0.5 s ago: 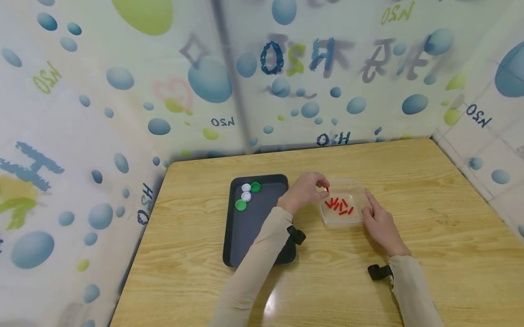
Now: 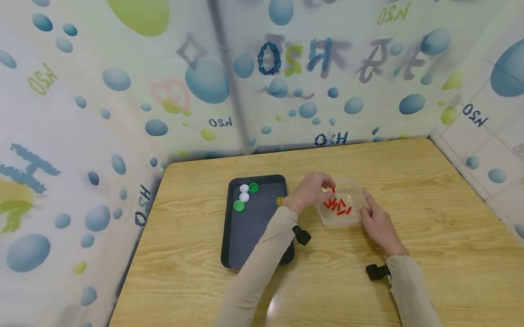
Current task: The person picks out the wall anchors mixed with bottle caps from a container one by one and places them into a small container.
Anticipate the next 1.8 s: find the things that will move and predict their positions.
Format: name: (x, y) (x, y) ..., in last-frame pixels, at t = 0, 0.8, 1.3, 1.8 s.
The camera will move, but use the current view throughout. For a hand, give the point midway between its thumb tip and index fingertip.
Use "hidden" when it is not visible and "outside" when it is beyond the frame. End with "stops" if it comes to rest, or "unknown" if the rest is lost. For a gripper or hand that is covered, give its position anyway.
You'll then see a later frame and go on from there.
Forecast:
left hand: (331, 192) (333, 195) (326, 192) (302, 188)

